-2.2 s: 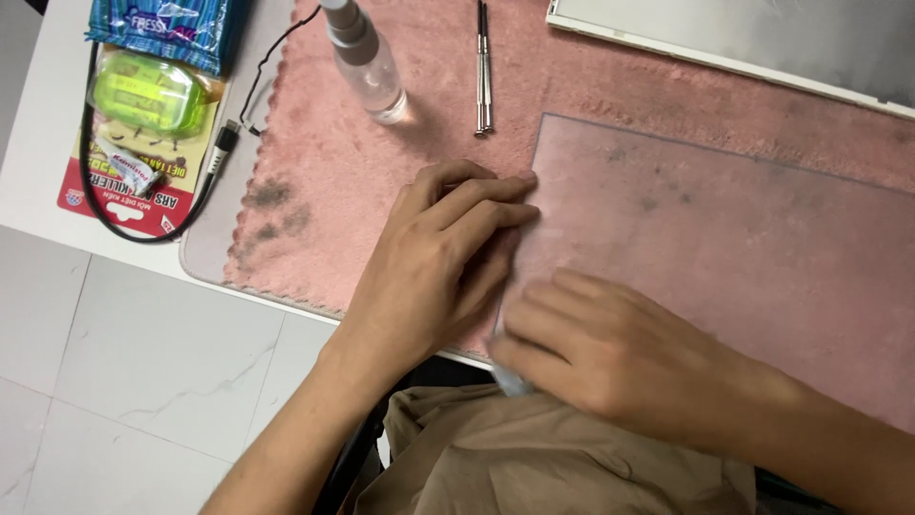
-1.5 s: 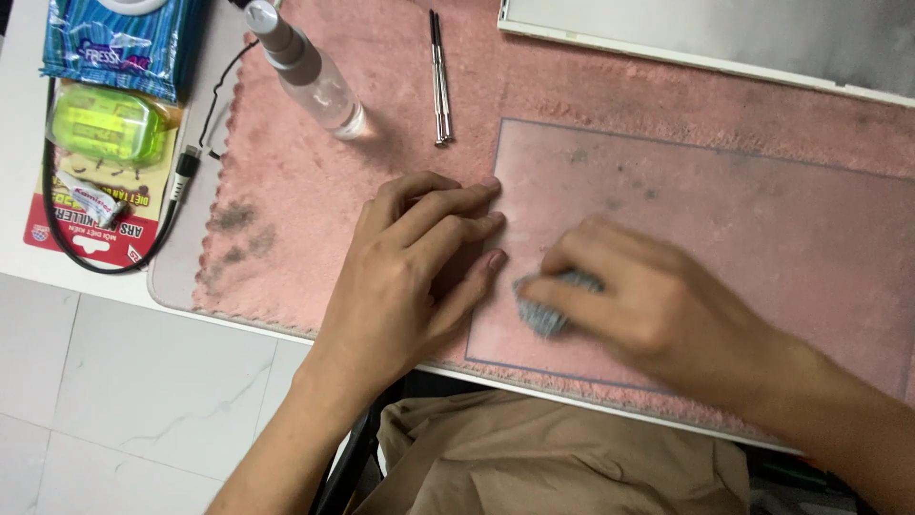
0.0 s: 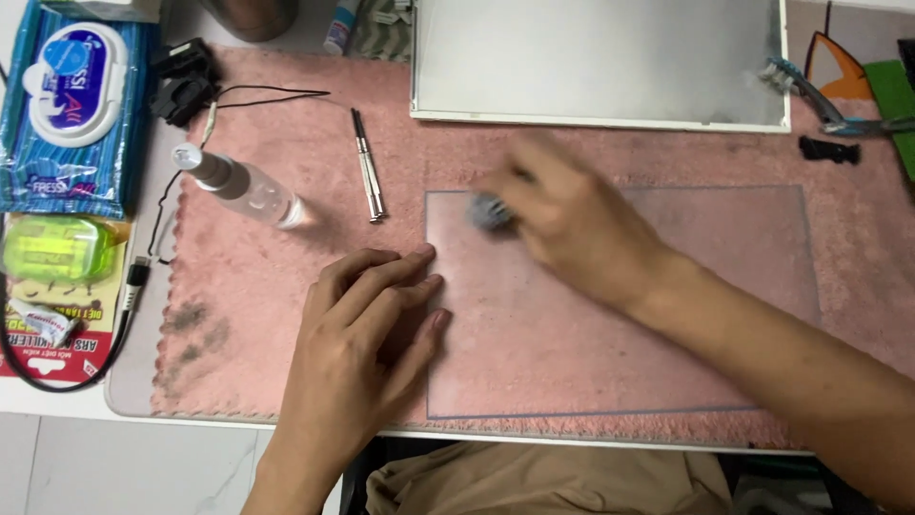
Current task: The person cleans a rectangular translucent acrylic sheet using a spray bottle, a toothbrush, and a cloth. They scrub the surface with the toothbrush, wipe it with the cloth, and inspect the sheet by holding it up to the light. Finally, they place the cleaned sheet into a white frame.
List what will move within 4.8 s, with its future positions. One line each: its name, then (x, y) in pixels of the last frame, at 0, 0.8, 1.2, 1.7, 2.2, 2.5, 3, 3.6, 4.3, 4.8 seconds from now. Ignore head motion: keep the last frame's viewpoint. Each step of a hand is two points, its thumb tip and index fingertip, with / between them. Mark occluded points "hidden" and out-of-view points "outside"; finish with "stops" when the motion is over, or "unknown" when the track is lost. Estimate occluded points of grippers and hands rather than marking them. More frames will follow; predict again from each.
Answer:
gray cloth: (492, 212) (532, 257) (522, 296) (525, 392) (592, 429) (545, 386) (612, 387) (640, 201) (695, 246) (667, 232)
left hand: (446, 317)/(437, 281) (460, 315)/(457, 284) (463, 315)/(460, 282) (465, 316)/(460, 289) (464, 315)/(458, 291) (463, 317)/(456, 290) (454, 322)/(445, 295) (454, 319)/(445, 293) (635, 455)/(624, 419) (673, 470)/(674, 430)
right hand: (483, 210)/(477, 195) (543, 253)/(530, 244) (509, 287)/(537, 313) (533, 371)/(541, 381) (589, 447)/(595, 437) (543, 391)/(544, 382) (612, 392)/(582, 374) (644, 202)/(625, 174) (713, 246)/(668, 220) (667, 222)/(649, 210)

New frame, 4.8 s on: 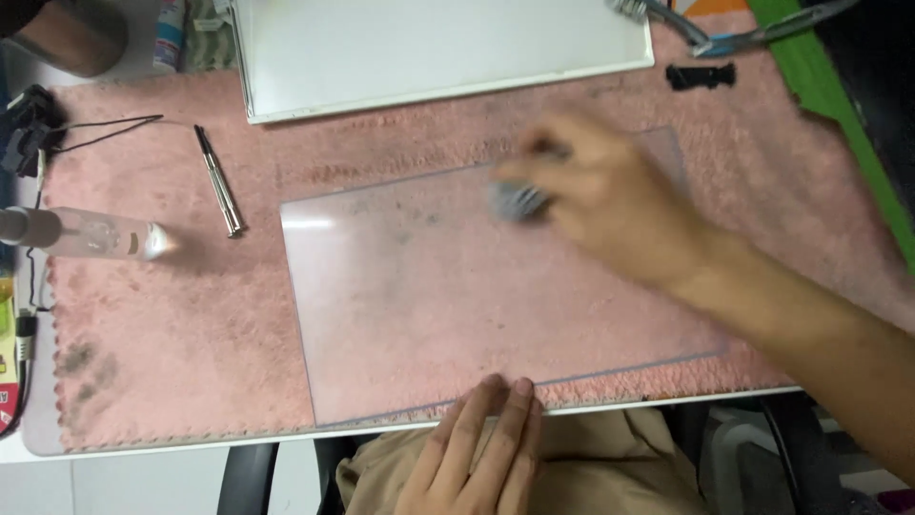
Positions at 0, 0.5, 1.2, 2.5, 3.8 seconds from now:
translucent acrylic sheet: (500, 275) (500, 275) (500, 275) (500, 275) (481, 286)
gray cloth: (520, 197) (524, 364) (657, 262) (507, 272) (801, 200)
left hand: (530, 439)/(540, 398) (522, 456)/(534, 404) (534, 419)/(545, 397) (512, 387)/(531, 413) (274, 377)/(248, 298)
right hand: (524, 187)/(500, 178) (526, 359)/(493, 359) (645, 276)/(608, 279) (511, 266)/(458, 284) (691, 252)/(683, 218)

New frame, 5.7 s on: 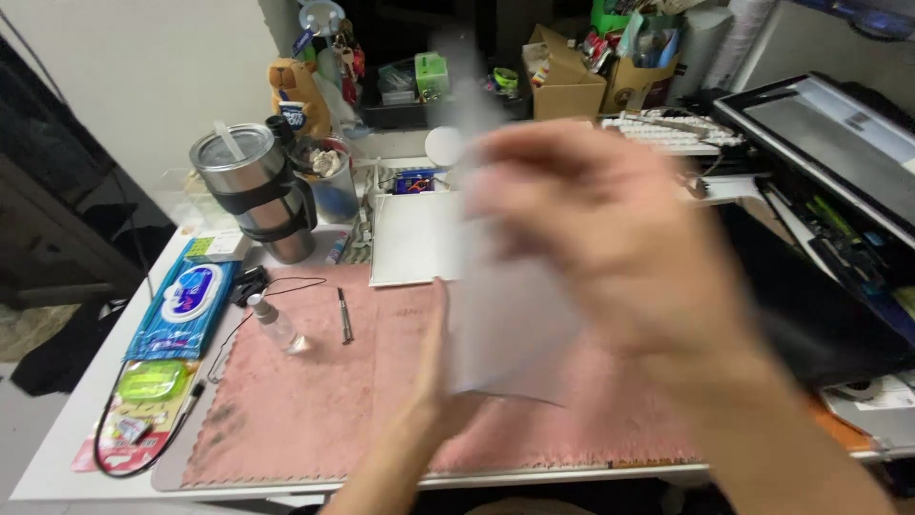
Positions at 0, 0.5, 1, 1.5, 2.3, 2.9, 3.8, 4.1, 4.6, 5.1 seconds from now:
translucent acrylic sheet: (500, 272) (445, 382) (466, 375) (530, 364) (517, 266) (494, 186) (441, 193) (422, 136) (456, 134) (470, 149)
left hand: (432, 290)/(483, 280) (428, 301)/(529, 274) (463, 311)/(502, 275) (332, 375)/(371, 378) (371, 284)/(375, 275) (351, 206)/(351, 191) (361, 211)/(358, 194) (352, 124)/(350, 90) (433, 6)/(458, 1) outside/(448, 13)
right hand: (500, 203)/(491, 166) (559, 376)/(564, 328) (591, 384)/(587, 372) (680, 364)/(678, 357) (677, 290)/(675, 283) (661, 165)/(649, 160) (586, 205)/(582, 196) (558, 151)/(557, 129) (565, 123)/(553, 115) (579, 167)/(564, 169)

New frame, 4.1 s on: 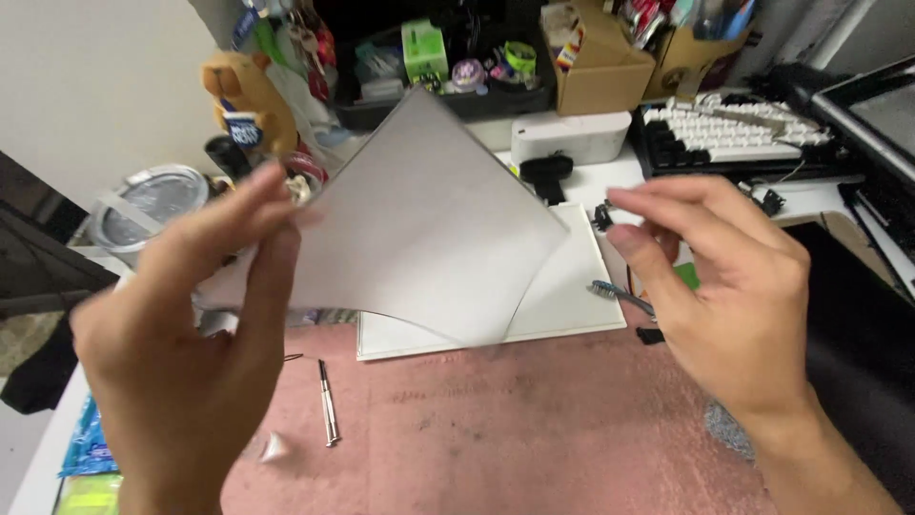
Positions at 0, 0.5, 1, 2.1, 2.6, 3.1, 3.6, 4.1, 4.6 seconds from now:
translucent acrylic sheet: (407, 229) (464, 267) (484, 237) (399, 269) (480, 223) (547, 208) (475, 253) (462, 233) (422, 243)
blue and gray toothbrush: (640, 303) (640, 303) (640, 303) (640, 303) (640, 303) (640, 303) (640, 303) (659, 307) (684, 277)
left hand: (289, 225)/(276, 177) (406, 67)/(462, 52) (403, 71)/(440, 111) (333, 122)/(357, 128) (229, 155)/(246, 96) (319, 275)/(405, 275) (399, 298)/(422, 288) (321, 295)/(333, 293) (290, 304)/(313, 339)
right hand: (619, 229)/(618, 196) (652, 224)/(624, 196) (633, 217)/(610, 214) (481, 219)/(462, 204) (598, 176)/(597, 145) (637, 238)/(637, 220) (559, 312)/(569, 288) (630, 309)/(635, 277) (645, 267)/(650, 239)

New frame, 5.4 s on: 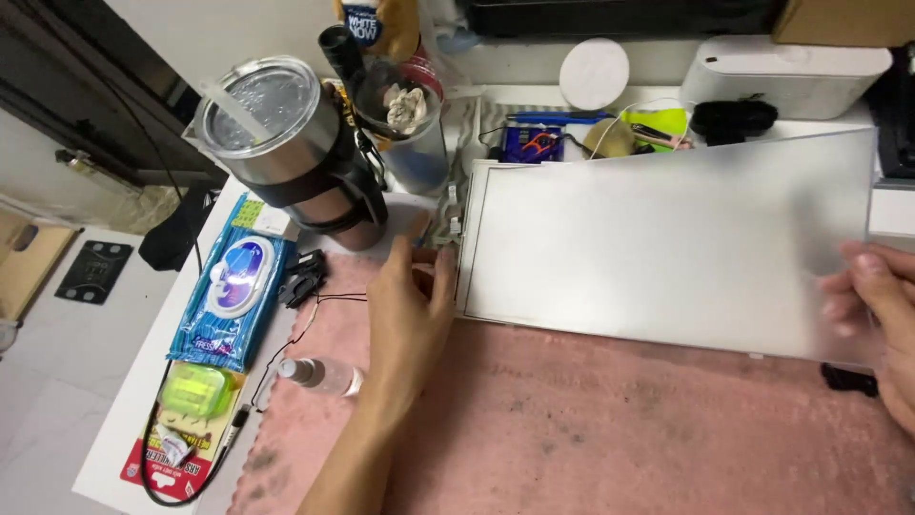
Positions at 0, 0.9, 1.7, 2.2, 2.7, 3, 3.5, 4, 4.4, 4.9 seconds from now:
translucent acrylic sheet: (665, 246) (652, 239) (645, 240) (624, 246) (617, 254) (619, 252) stops
left hand: (447, 253)/(434, 220) (451, 270)/(447, 232) (464, 275)/(451, 233) (469, 276)/(456, 232) (471, 276)/(457, 233) (472, 277)/(458, 234) stops
right hand: (865, 261)/(844, 253) (871, 240)/(833, 229) (842, 238)/(817, 229) (813, 254)/(821, 228) (802, 275)/(800, 242) (804, 278)/(805, 242) (805, 271)/(807, 243) (800, 271)/(804, 244) (806, 273)/(810, 246) (802, 276)/(804, 250)

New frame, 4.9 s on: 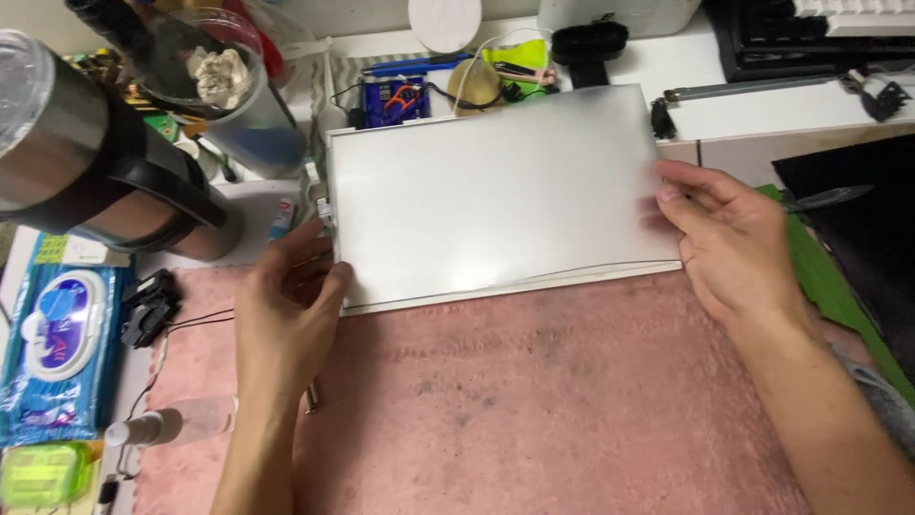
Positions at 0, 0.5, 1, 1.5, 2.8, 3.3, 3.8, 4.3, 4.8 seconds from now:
translucent acrylic sheet: (496, 203) (487, 203) (481, 210) (480, 212) (476, 212) (488, 203) stops
left hand: (342, 267)/(324, 222) (340, 269)/(324, 227) (340, 270)/(321, 227) (339, 269)/(322, 228) (339, 268)/(322, 228) (360, 265)/(354, 221) (542, 138)/(554, 110) (568, 132)/(571, 100) (571, 131)/(578, 101)
right hand: (659, 195)/(658, 170) (648, 196)/(656, 159) (645, 191)/(633, 188) (619, 214)/(631, 178) (592, 230)/(614, 185) (629, 211)/(632, 170) (603, 227)/(610, 182) stops

